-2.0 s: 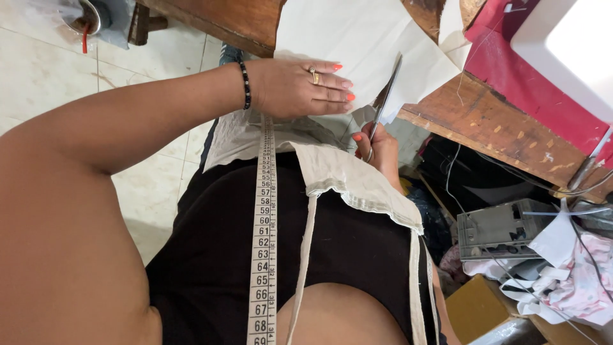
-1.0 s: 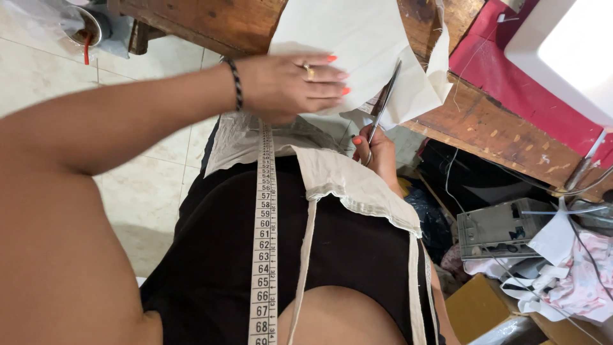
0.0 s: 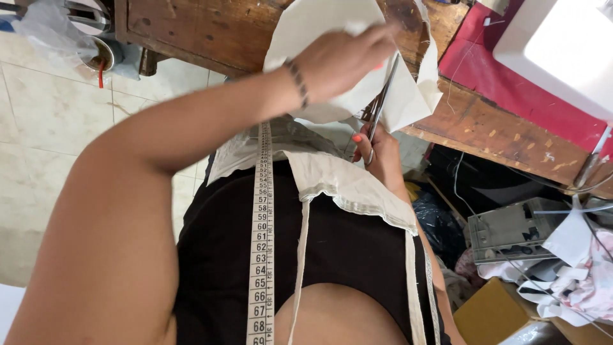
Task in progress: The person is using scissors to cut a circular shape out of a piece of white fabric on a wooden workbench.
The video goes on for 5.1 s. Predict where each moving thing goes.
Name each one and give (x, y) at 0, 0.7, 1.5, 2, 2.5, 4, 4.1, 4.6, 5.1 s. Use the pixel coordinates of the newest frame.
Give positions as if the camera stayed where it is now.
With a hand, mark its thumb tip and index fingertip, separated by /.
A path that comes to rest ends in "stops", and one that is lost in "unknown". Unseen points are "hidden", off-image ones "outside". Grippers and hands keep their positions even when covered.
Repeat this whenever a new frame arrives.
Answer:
round white fabric piece: (328, 58) (328, 67) (324, 71) (323, 68) (321, 66) (360, 29) (361, 23) (379, 45) (388, 48)
silver metal scissors: (380, 102) (386, 97) (385, 94) (390, 95) (463, 56) (485, 46) (476, 77) (403, 108) (407, 113)
white fabric offcut: (412, 99) (412, 99) (412, 99) (412, 99) (438, 92) hidden hidden hidden hidden
left hand: (387, 54)/(393, 43) (385, 69)/(382, 52) (385, 71)/(384, 56) unknown
right hand: (356, 131)/(360, 140) (357, 135)/(364, 139) (358, 129)/(370, 137) (361, 132)/(371, 140) (446, 81)/(463, 84) (434, 69)/(435, 78) (437, 103)/(427, 108) (381, 133)/(363, 136) (384, 141)/(364, 139)

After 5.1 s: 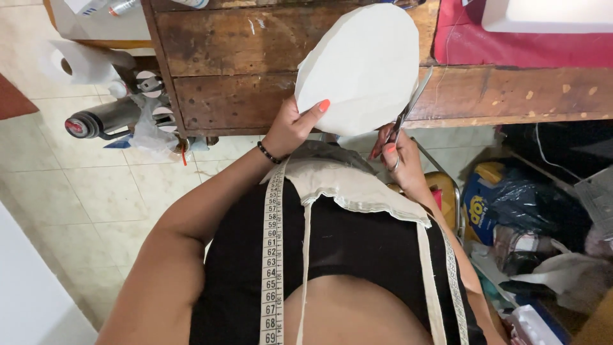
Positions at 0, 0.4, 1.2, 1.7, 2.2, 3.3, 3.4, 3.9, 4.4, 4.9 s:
round white fabric piece: (359, 71) (358, 70) (357, 77) (354, 76) (342, 81) (332, 76) (328, 79) (315, 75) (309, 90) (325, 83)
silver metal scissors: (406, 112) (405, 111) (405, 116) (403, 117) (406, 119) (387, 86) (399, 98) (434, 121) (415, 138) (375, 141)
left hand: (329, 98)/(334, 90) (328, 99)/(336, 90) (327, 104)/(334, 94) (326, 107)/(334, 102) (314, 100)/(315, 84) (288, 131)/(300, 108) (291, 125)/(298, 114) (339, 94)/(358, 84) (341, 79)/(349, 83) (359, 64)/(355, 65)
right hand: (389, 144)/(378, 145) (384, 146)/(379, 147) (381, 150)/(380, 148) (377, 149)/(380, 153) (383, 147)/(387, 152) (362, 121)/(383, 121) (371, 133)/(390, 129) (397, 148)/(412, 147) (384, 161)/(402, 159) (361, 173)/(367, 172)

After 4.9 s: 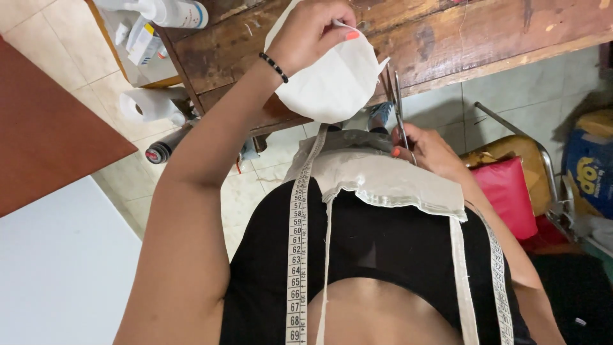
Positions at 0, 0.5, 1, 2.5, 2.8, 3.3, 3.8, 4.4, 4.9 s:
round white fabric piece: (324, 61) (323, 64) (320, 60) (311, 62) (326, 78) (305, 65) (330, 65) (326, 99) (327, 103)
silver metal scissors: (398, 110) (385, 95) (384, 92) (457, 40) outside (452, 57) (417, 58) (427, 6) (374, 13)
left hand: (354, 31)/(351, 33) (352, 18)/(352, 25) (357, 49)/(361, 40) (334, 104)/(345, 87) (314, 103)/(321, 90) (258, 79)/(268, 59) (302, 88)/(292, 62) (296, 100)/(316, 80) (285, 124)/(309, 100)
right hand: (389, 149)/(397, 147) (374, 128)/(378, 133) (371, 126)/(380, 132) (440, 83)/(467, 74) (450, 46)/(480, 38) (434, 96)/(440, 94) (390, 100)/(406, 93) (370, 78)/(392, 30) (340, 61)/(360, 31)

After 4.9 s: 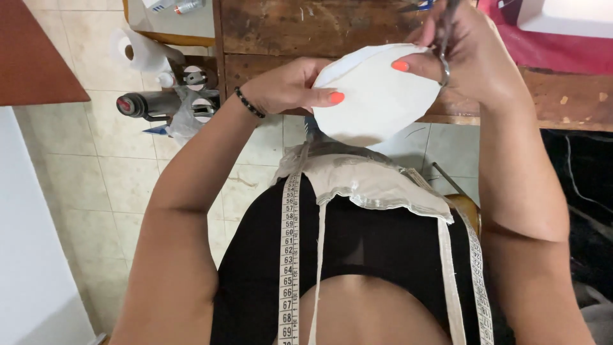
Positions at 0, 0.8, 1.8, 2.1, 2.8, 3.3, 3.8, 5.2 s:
round white fabric piece: (375, 94) (374, 71) (359, 61) (364, 64) (363, 64) (365, 62) (366, 58) (371, 79)
silver metal scissors: (444, 34) (429, 133) (447, 118) (439, 116) (420, 42) (459, 52) (474, 113) (443, 78)
left hand: (338, 98)/(356, 89) (345, 82)/(343, 73) (335, 100)/(364, 75) (384, 118)/(393, 89) (378, 84)/(378, 40) (350, 68)/(329, 19) (353, 109)/(357, 70) (343, 113)/(348, 126)
right hand: (399, 63)/(427, 44) (413, 158)/(409, 157) (425, 139)/(419, 141) (404, 134)/(415, 137) (378, 47)/(391, 40) (413, 53)/(429, 48) (433, 131)/(444, 130) (404, 106)/(412, 105)

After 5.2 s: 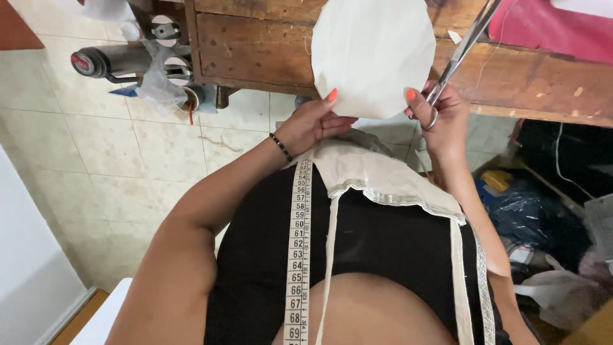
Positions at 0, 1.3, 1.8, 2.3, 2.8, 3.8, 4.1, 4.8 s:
round white fabric piece: (374, 54) (365, 12) (361, 21) (361, 21) (361, 21) (375, 54) (382, 41) (360, 40)
silver metal scissors: (456, 59) (497, 39) (497, 47) (497, 47) (497, 47) (497, 47) (497, 47) (502, 56)
left hand: (339, 97)/(344, 107) outside outside outside outside (363, 19)/outside (340, 36)/(341, 24) (354, 8)/outside
right hand: (408, 90)/(417, 88) (511, 84)/(523, 56) outside outside outside (402, 38)/(406, 18) (434, 13)/(430, 21) (502, 91)/(513, 68)

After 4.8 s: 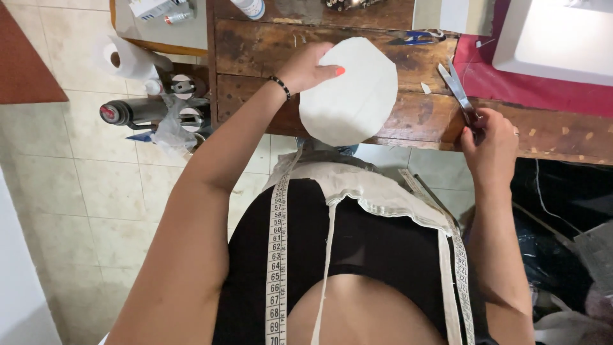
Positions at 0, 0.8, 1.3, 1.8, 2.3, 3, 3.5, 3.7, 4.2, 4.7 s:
round white fabric piece: (349, 92) (347, 91) (361, 98) (363, 96) (364, 97) (356, 86) (353, 98) (351, 101) (344, 105) (334, 106)
silver metal scissors: (465, 103) (466, 113) (418, 129) (419, 119) (418, 122) (427, 115) (453, 53) stops
left hand: (342, 69)/(341, 62) (345, 57)/(338, 62) (374, 61)/(369, 65) (377, 59)/(374, 64) (379, 58)/(374, 64) (365, 50)/(371, 42) (344, 135)/(357, 127) (336, 138)/(351, 129) (301, 127)/(331, 129) (341, 108)/(342, 76)
right hand: (469, 130)/(475, 113) (478, 141)/(485, 125) (403, 158)/(397, 152) (398, 153)/(399, 154) (396, 156)/(399, 154) (406, 137)/(422, 137) (427, 114)/(431, 105) (413, 116)/(420, 104) (377, 82)/(392, 77) (366, 112)/(377, 94)

